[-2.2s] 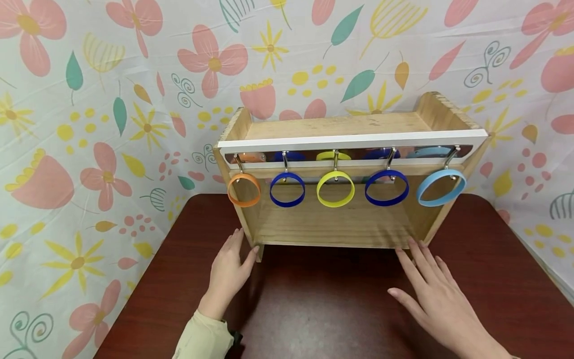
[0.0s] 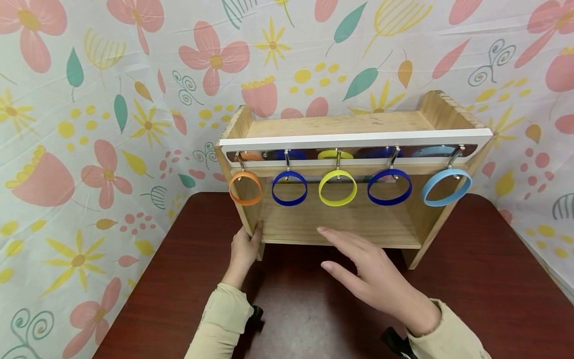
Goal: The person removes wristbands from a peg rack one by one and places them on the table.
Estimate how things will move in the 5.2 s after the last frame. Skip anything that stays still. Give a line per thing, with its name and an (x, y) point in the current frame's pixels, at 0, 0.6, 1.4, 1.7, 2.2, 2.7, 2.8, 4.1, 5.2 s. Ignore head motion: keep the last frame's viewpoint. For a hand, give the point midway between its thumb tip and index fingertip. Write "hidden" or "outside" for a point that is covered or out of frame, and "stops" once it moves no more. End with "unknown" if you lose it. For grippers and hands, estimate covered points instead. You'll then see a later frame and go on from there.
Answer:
orange wristband: (246, 188) (246, 188) (246, 188) (246, 188) (246, 188) (242, 189) (241, 189) (245, 193) (257, 218)
right hand: (331, 248) (302, 228) (276, 216) (273, 210) (268, 203) (263, 203) (262, 203) (268, 202) (284, 218)

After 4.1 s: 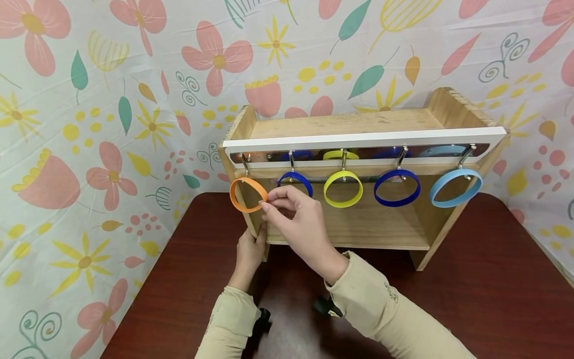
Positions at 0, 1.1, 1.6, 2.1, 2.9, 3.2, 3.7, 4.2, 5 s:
orange wristband: (248, 194) (262, 220) (275, 238) (288, 247) (298, 268) (301, 278) (301, 289) (299, 292) (300, 293)
right hand: (273, 204) (288, 220) (302, 237) (314, 244) (322, 266) (323, 275) (322, 285) (319, 288) (320, 279)

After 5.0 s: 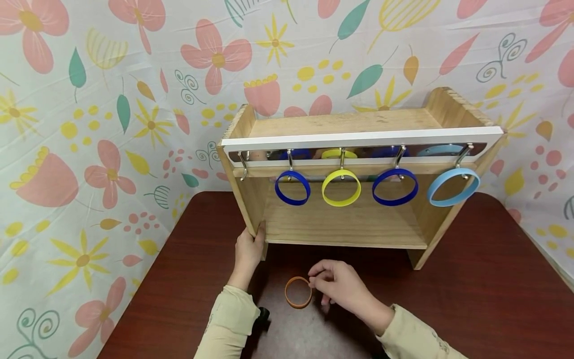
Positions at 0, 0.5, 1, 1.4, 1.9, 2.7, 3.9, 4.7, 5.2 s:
dark blue wristband: (292, 187) (292, 187) (292, 187) (292, 187) (290, 190) (289, 191) (294, 212) (302, 224) (313, 231)
right hand: (318, 278) (320, 243) (318, 215) (315, 208) (307, 210) (311, 204) (319, 220) (329, 232) (339, 238)

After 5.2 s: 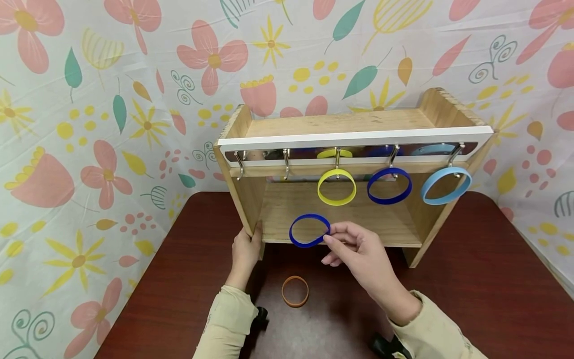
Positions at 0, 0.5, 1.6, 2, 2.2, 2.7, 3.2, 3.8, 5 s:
dark blue wristband: (309, 230) (316, 237) (321, 257) (321, 265) (321, 270) (323, 278) (322, 287) (323, 293) (323, 293)
right hand: (335, 237) (341, 242) (344, 260) (344, 267) (344, 269) (343, 278) (342, 287) (342, 293) (348, 287)

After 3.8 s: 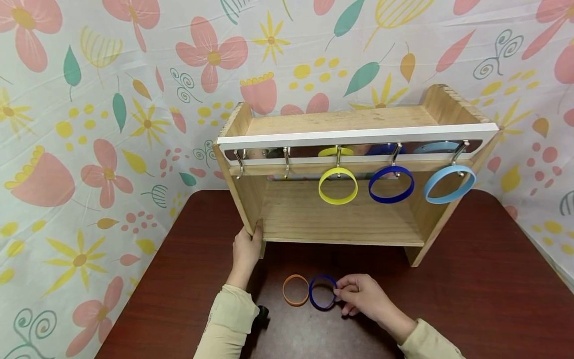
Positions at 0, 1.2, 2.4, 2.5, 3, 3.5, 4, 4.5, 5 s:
right hand: (343, 292) (349, 286) (356, 252) (356, 249) (351, 232) (351, 213) (355, 209) (358, 208) (364, 206)

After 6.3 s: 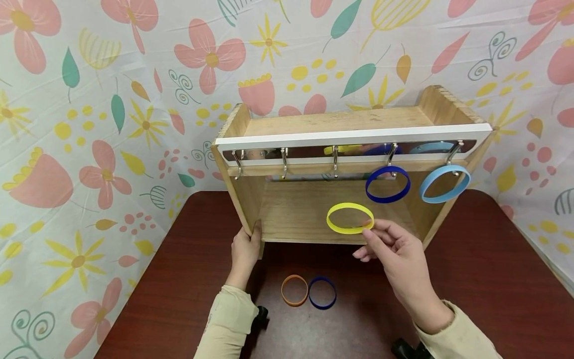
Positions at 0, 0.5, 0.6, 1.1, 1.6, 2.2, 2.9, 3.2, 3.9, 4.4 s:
yellow wristband: (350, 218) (352, 227) (353, 228) (352, 236) (358, 243) (363, 253) (358, 277) (354, 287) (352, 295) (352, 294)
right hand: (374, 229) (375, 236) (376, 237) (377, 245) (381, 251) (384, 259) (380, 277) (375, 284) (372, 294) (377, 284)

